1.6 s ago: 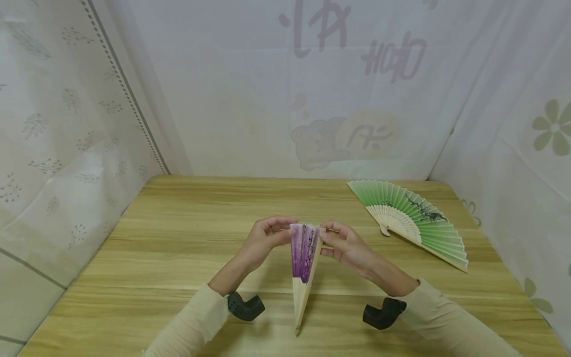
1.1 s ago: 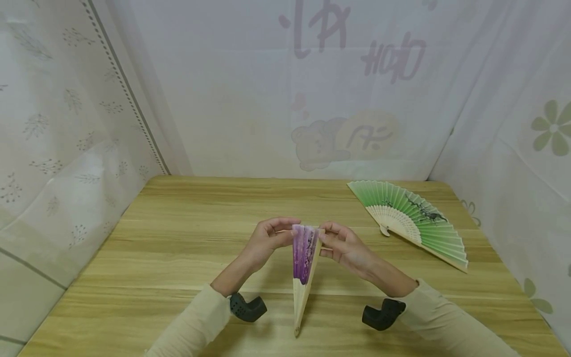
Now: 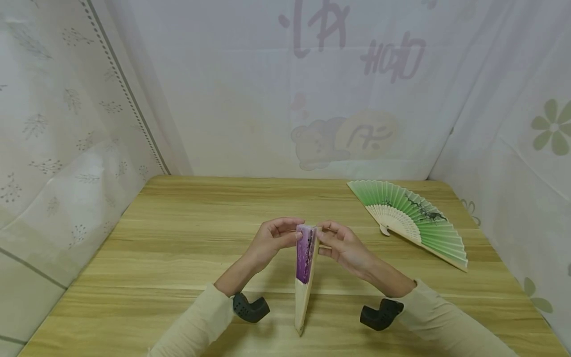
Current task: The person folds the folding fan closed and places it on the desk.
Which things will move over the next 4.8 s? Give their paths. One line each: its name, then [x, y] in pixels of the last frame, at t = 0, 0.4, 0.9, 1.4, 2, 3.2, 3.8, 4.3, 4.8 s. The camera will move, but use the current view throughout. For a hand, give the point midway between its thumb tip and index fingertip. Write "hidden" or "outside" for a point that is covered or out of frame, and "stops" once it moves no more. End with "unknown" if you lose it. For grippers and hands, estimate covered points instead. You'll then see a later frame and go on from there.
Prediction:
purple folding fan: [303, 273] [303, 274] [302, 275] [301, 275] [301, 276] [273, 266] [256, 257] stops
left hand: [295, 231] [294, 231] [295, 232] [295, 233] [294, 233] [265, 220] [248, 212] [244, 209] [245, 218]
right hand: [309, 234] [307, 232] [306, 236] [304, 237] [301, 236] [273, 223] [255, 216] [251, 213] [252, 220]

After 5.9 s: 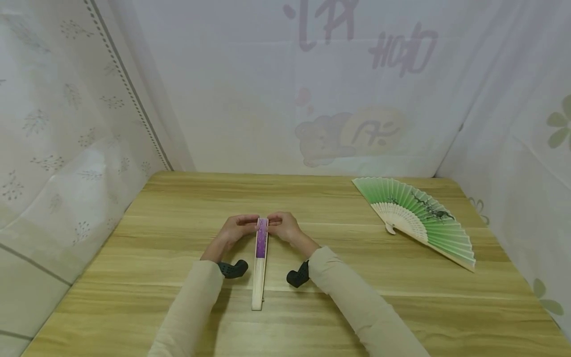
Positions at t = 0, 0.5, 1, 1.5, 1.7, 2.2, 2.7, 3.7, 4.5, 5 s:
left hand: [251, 223] [251, 224] [249, 223] [247, 219] [246, 216] [272, 208] [332, 220] [383, 228] stops

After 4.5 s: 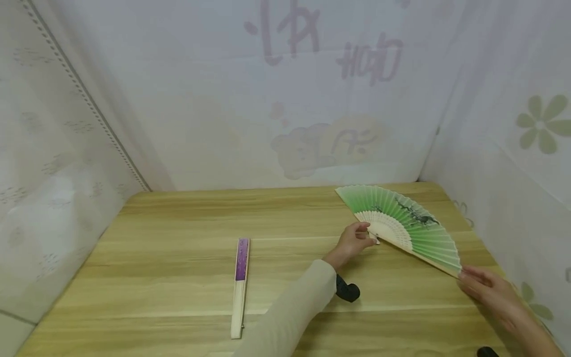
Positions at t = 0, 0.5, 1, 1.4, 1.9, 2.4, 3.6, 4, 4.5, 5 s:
green folding fan: [399, 221] [399, 221] [399, 221] [399, 221] [398, 223] [395, 224] [391, 226] [386, 227] [376, 227] [365, 226]
left hand: [368, 234] [369, 235] [369, 236] [369, 238] [366, 240] [363, 242] [358, 244] [354, 246] [346, 247] [336, 249]
right hand: [460, 274] [457, 276] [457, 275] [461, 275] [458, 277] [459, 275] [450, 275] [441, 275] [432, 271] [421, 269]

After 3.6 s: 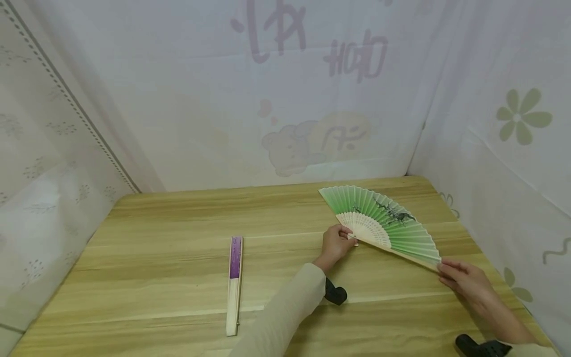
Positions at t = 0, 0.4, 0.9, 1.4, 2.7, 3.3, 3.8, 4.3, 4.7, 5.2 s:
green folding fan: [379, 221] [375, 222] [366, 222] [355, 222] [339, 227] [332, 231] [328, 234] stops
left hand: [349, 240] [345, 241] [337, 242] [328, 244] [314, 256] [308, 262] [306, 269] [306, 273] [305, 274] [289, 249]
right hand: [434, 266] [426, 266] [418, 263] [408, 261] [393, 260] [388, 261] stops

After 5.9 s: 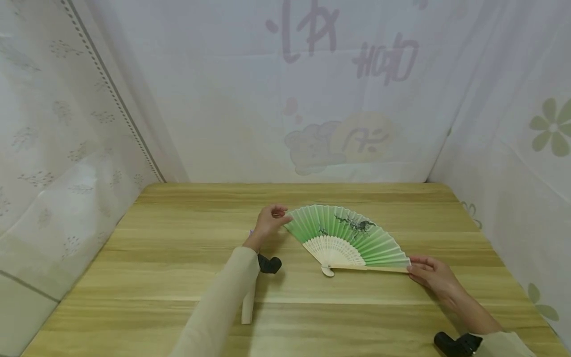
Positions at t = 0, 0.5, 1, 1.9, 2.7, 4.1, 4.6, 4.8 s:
left hand: [282, 215] [282, 216] [283, 218] [283, 218] [282, 216] [277, 220] [274, 222] [273, 223]

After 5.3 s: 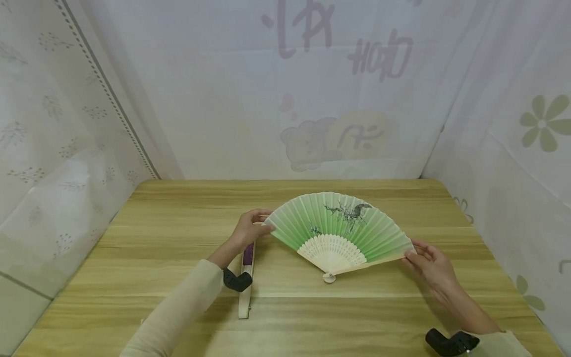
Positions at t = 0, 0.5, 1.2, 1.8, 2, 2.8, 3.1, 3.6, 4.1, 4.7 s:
green folding fan: [337, 232] [331, 225] [324, 217] [317, 217] [314, 218] [310, 224] [309, 227] [310, 230] [308, 233] [308, 239]
left hand: [266, 222] [259, 216] [246, 212] [238, 215] [235, 216] [236, 215] [238, 215] [242, 213] [245, 214] [248, 213]
right hand: [402, 247] [400, 242] [396, 235] [388, 233] [384, 231] [375, 225] [371, 222] [369, 221] [364, 220] [356, 219]

